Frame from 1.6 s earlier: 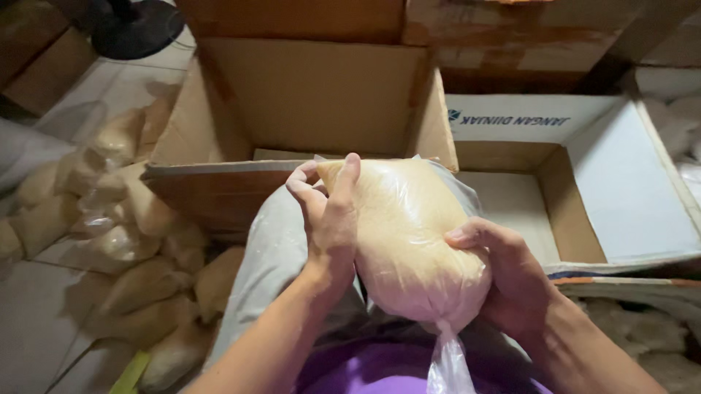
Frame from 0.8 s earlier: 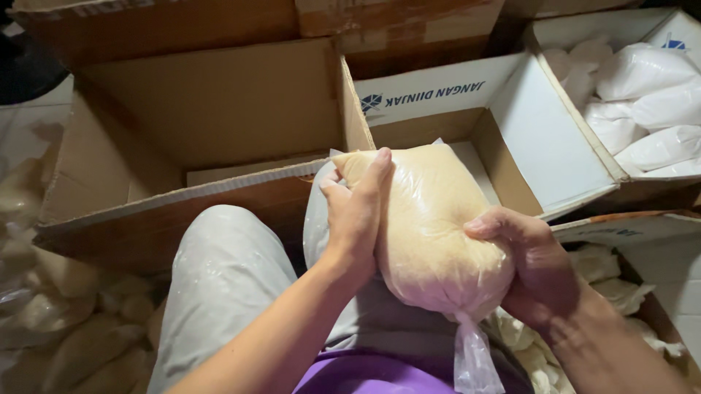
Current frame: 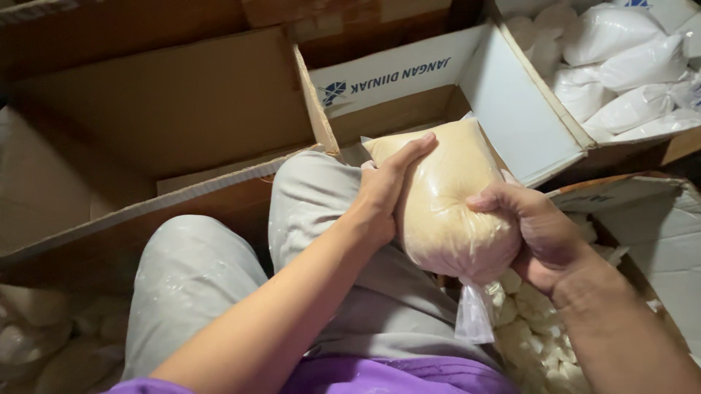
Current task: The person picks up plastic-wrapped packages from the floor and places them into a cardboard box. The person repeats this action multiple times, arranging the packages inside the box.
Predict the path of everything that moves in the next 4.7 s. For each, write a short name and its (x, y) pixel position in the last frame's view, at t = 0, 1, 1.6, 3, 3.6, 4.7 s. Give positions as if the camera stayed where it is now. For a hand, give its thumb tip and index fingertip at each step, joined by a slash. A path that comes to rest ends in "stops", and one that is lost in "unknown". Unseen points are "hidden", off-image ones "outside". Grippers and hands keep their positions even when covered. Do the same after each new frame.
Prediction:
knotted plastic bag of beige powder: (451, 202) (482, 156) (439, 145) (400, 207) stops
left hand: (431, 139)/(419, 155) (449, 129)/(457, 141) (424, 145)/(419, 155) (379, 137)/(353, 164) (379, 137)/(354, 163) (382, 132)/(351, 167)
right hand: (478, 199)/(454, 187) (505, 163)/(489, 158) (451, 147)/(457, 135) (383, 202)/(388, 202) (385, 210)/(384, 195) (385, 194)/(390, 209)

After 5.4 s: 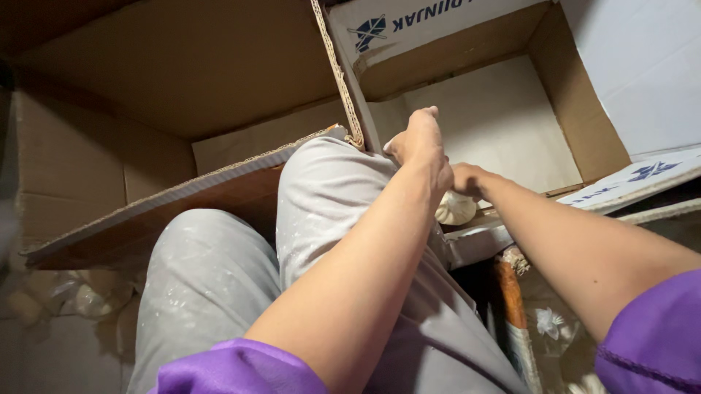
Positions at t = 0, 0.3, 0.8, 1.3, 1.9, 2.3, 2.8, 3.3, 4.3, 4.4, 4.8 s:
left hand: (433, 111)/(393, 152) (433, 110)/(399, 146) (432, 112)/(390, 155) (440, 127)/(429, 127) (436, 120)/(427, 127) (429, 125)/(435, 127) (474, 138)/(463, 132) (342, 133)/(344, 117) (118, 307)/(153, 304) (115, 313)/(147, 309) (92, 335)/(120, 334)
right hand: (436, 181)/(435, 178) (436, 183)/(434, 180) (451, 186)/(454, 195) (451, 195)/(455, 204) (470, 170)/(474, 174) (466, 171)/(479, 172) (481, 168)/(482, 180) (483, 172)/(497, 141) (226, 186)/(246, 147) (194, 219)/(214, 181) (90, 321)/(111, 287)

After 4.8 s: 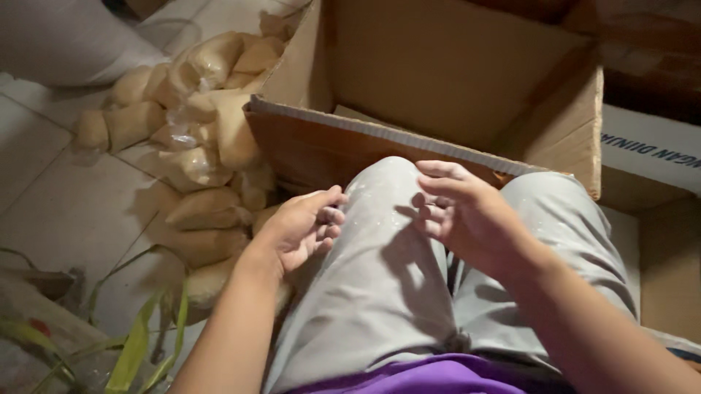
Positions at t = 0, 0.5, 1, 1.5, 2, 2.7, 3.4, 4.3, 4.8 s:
knotted plastic bag of beige powder: (234, 131) (234, 131) (234, 131) (234, 131) (245, 126) (244, 146) (237, 181) (234, 207) (216, 199)
left hand: (336, 189)/(343, 203) (278, 210)/(280, 215) (263, 177)/(263, 179) (255, 175)/(257, 177) (254, 176)/(259, 176) (255, 187)/(259, 188) (223, 159)/(227, 158) (250, 176)/(269, 202) (365, 264)/(343, 274)
right hand: (426, 182)/(421, 167) (328, 191)/(321, 180) (336, 191)/(328, 181) (347, 187)/(337, 179) (353, 188)/(344, 180) (355, 198)/(348, 187) (355, 205)/(350, 196) (321, 168)/(285, 212) (334, 148)/(296, 170)

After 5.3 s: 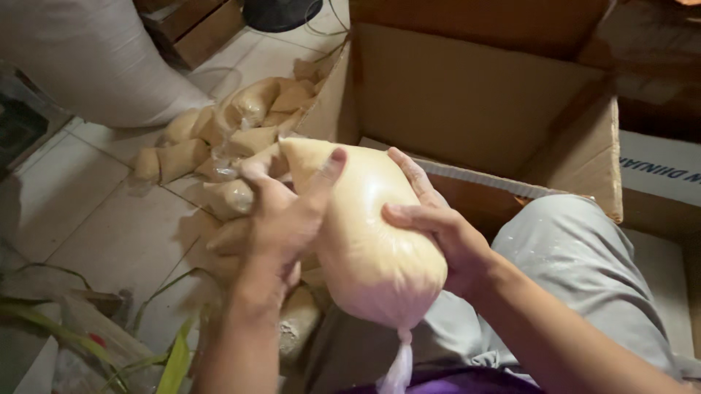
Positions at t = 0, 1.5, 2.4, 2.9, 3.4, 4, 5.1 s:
knotted plastic bag of beige powder: (375, 232) (607, 299) outside outside outside outside outside
left hand: (340, 152)/(287, 156) (575, 180)/(571, 205) (675, 177)/(666, 194) outside outside outside outside
right hand: (392, 209)/(386, 156) (669, 215)/(592, 230) outside/(690, 290) outside outside outside outside

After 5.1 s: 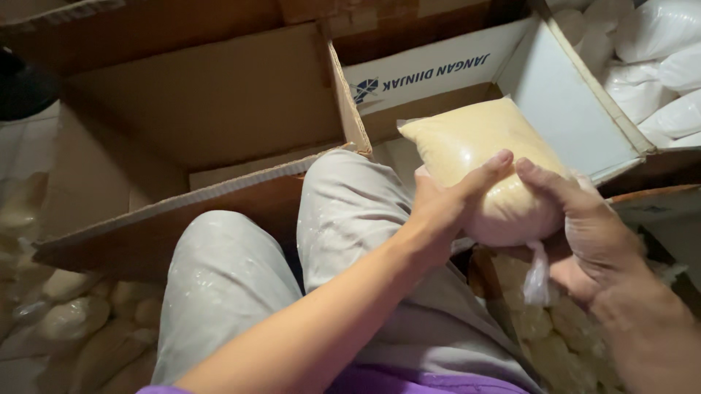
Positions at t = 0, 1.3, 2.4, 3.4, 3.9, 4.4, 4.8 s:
knotted plastic bag of beige powder: (490, 166) (473, 181) (457, 205) (447, 202) (448, 191) (453, 200) (448, 196)
left hand: (506, 156)/(498, 148) (480, 225)/(473, 232) (479, 228)/(468, 233) (478, 229)/(470, 234) (488, 262)/(474, 258) (489, 267)/(473, 271) (483, 258)/(463, 257)
right hand: (530, 165)/(507, 159) (470, 179)/(482, 150) (451, 210)/(451, 184) (453, 218)/(449, 183) (434, 236)/(409, 198) (438, 214)/(421, 194) (442, 221)/(428, 204)

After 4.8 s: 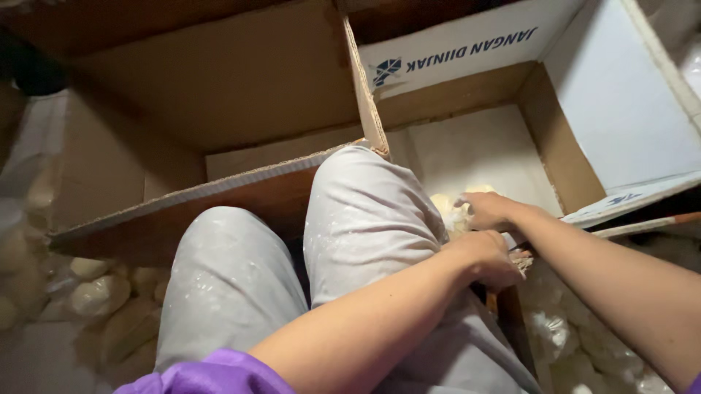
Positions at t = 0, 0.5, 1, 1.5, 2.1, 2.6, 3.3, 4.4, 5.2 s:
knotted plastic bag of beige powder: (480, 199) (491, 215) (491, 215) (491, 215) (491, 215) hidden hidden hidden hidden
left hand: (515, 279)/(492, 275) (504, 275)/(492, 269) (534, 233)/(525, 268) (490, 222)/(496, 218) (280, 246)/(294, 243) (131, 255)/(150, 253) (71, 253)/(82, 251) (202, 321)/(206, 321) (213, 333)/(216, 335)
right hand: (471, 225)/(456, 204) (513, 202)/(504, 190) (538, 181)/(552, 210) (520, 173)/(513, 211) (351, 175)/(367, 210) (164, 212)/(187, 233) (73, 248)/(84, 260) (117, 274)/(123, 277) (125, 279)/(133, 288)

